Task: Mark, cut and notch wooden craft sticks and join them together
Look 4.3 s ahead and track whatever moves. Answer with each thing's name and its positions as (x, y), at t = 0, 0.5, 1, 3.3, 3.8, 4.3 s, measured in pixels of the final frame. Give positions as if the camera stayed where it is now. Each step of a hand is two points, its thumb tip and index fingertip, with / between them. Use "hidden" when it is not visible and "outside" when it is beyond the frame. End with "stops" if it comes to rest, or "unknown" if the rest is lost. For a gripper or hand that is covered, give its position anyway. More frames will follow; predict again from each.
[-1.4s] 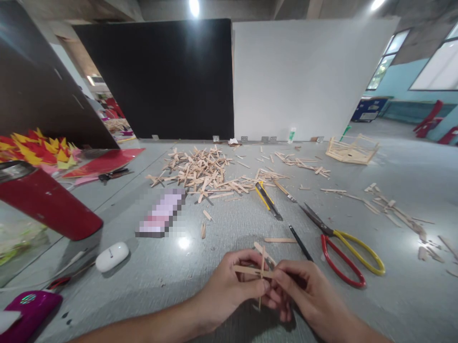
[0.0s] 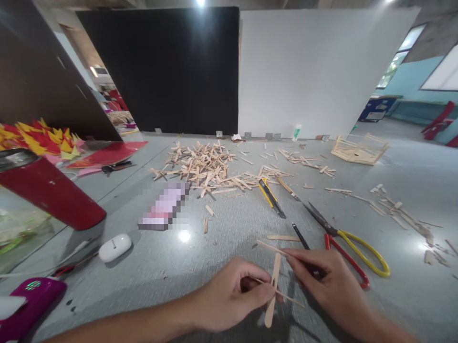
notched wooden craft stick: (279, 293) (272, 275) (274, 275) hidden hidden hidden
notched wooden craft stick: (273, 289) (273, 269) (272, 256) hidden hidden hidden
notched wooden craft stick: (276, 250) (270, 262) (268, 255) hidden hidden hidden
left hand: (286, 288)/(282, 314) (280, 270)/(263, 269) (273, 261)/(266, 250) (242, 176)/(241, 168) (267, 174)/(263, 170) (233, 180)/(230, 173)
right hand: (284, 257)/(272, 255) (284, 275)/(270, 267) (278, 268)/(267, 274) (300, 285)/(270, 252) (297, 242)/(280, 219) (319, 179)/(320, 172)

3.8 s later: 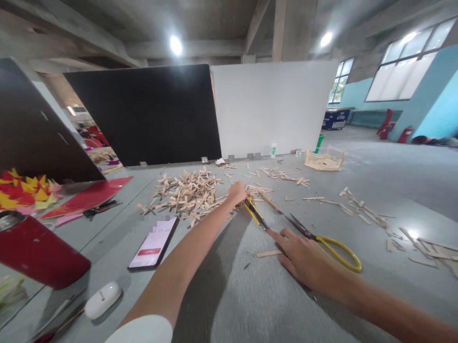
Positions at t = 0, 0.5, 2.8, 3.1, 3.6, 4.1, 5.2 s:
black pen: (285, 255) (285, 255) (282, 278) (286, 248) (291, 270) (279, 276) (276, 271)
left hand: (250, 194)/(247, 190) (220, 204)/(217, 198) (230, 296)/(210, 324) (218, 294)/(225, 284) (240, 322)/(247, 309) (246, 337)/(247, 312) outside/(254, 320)
right hand: (282, 254)/(265, 235) (295, 190)/(295, 185) (278, 257)/(263, 260) (279, 246)/(272, 249) (248, 276)/(260, 289) (237, 281)/(258, 295) (234, 284)/(254, 296)

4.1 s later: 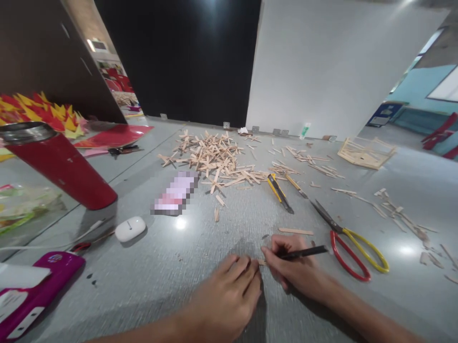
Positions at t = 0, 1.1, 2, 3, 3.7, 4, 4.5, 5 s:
black pen: (301, 253) (298, 249) (297, 251) (299, 249) (295, 248) stops
left hand: (259, 294)/(262, 274) (261, 301)/(272, 283) (258, 299)/(269, 283) stops

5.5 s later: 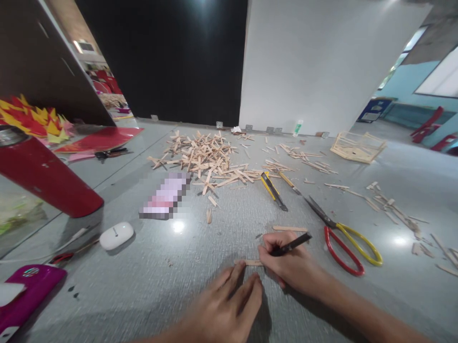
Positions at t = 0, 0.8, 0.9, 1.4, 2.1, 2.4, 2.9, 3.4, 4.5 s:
plain wooden craft stick: (251, 262) (249, 261) (249, 262) (249, 262) (249, 262) (249, 262) (250, 263) (251, 263) (267, 250)
black pen: (288, 246) (289, 249) (290, 250) (286, 247) (285, 248) (286, 247) (287, 248) (288, 246) (320, 243)
left hand: (247, 302)/(259, 284) (250, 301)/(260, 284) (251, 301)/(260, 284) (252, 303)/(260, 283) (250, 303)/(260, 285) (250, 304)/(259, 283) (251, 303)/(260, 284) (251, 303)/(259, 283) (249, 300)/(253, 298)
right hand: (258, 251)/(276, 265) (248, 249)/(267, 267) (247, 249)/(267, 268) (247, 250)/(267, 266) (248, 251)/(267, 268) (251, 252)/(270, 270) (254, 252)/(273, 269) (257, 253)/(275, 269) (281, 220)/(281, 223)

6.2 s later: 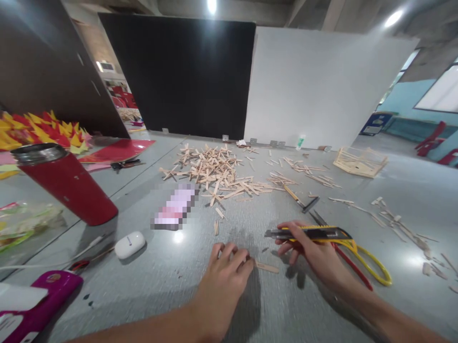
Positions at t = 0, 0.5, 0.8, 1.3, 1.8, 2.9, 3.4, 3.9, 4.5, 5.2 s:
plain wooden craft stick: (263, 267) (268, 274) (269, 275) (269, 278) (264, 268) (262, 265) (261, 262) stops
large yellow and black utility knife: (312, 234) (317, 261) (323, 274) (320, 275) (309, 261) (312, 258) (312, 276) (320, 277) (317, 267) (314, 263)
left hand: (245, 267)/(253, 267) (249, 278)/(261, 271) unknown
right hand: (287, 221)/(280, 230) (278, 241)/(271, 248) (283, 244)/(276, 259) (277, 255)/(279, 264) (263, 254)/(268, 265) (263, 251)/(270, 268) (261, 254)/(272, 273) (265, 253)/(280, 271) (264, 247)/(279, 268) (261, 249)/(273, 266)

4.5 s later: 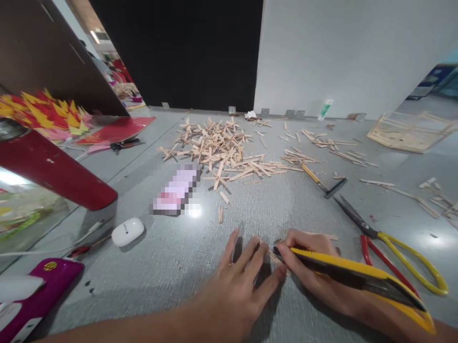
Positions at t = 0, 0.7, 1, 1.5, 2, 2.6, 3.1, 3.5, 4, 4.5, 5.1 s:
large yellow and black utility knife: (348, 275) (342, 267) (342, 267) (343, 284) (348, 276) (342, 266) (347, 287) (349, 284) (343, 270) (344, 283) (347, 277)

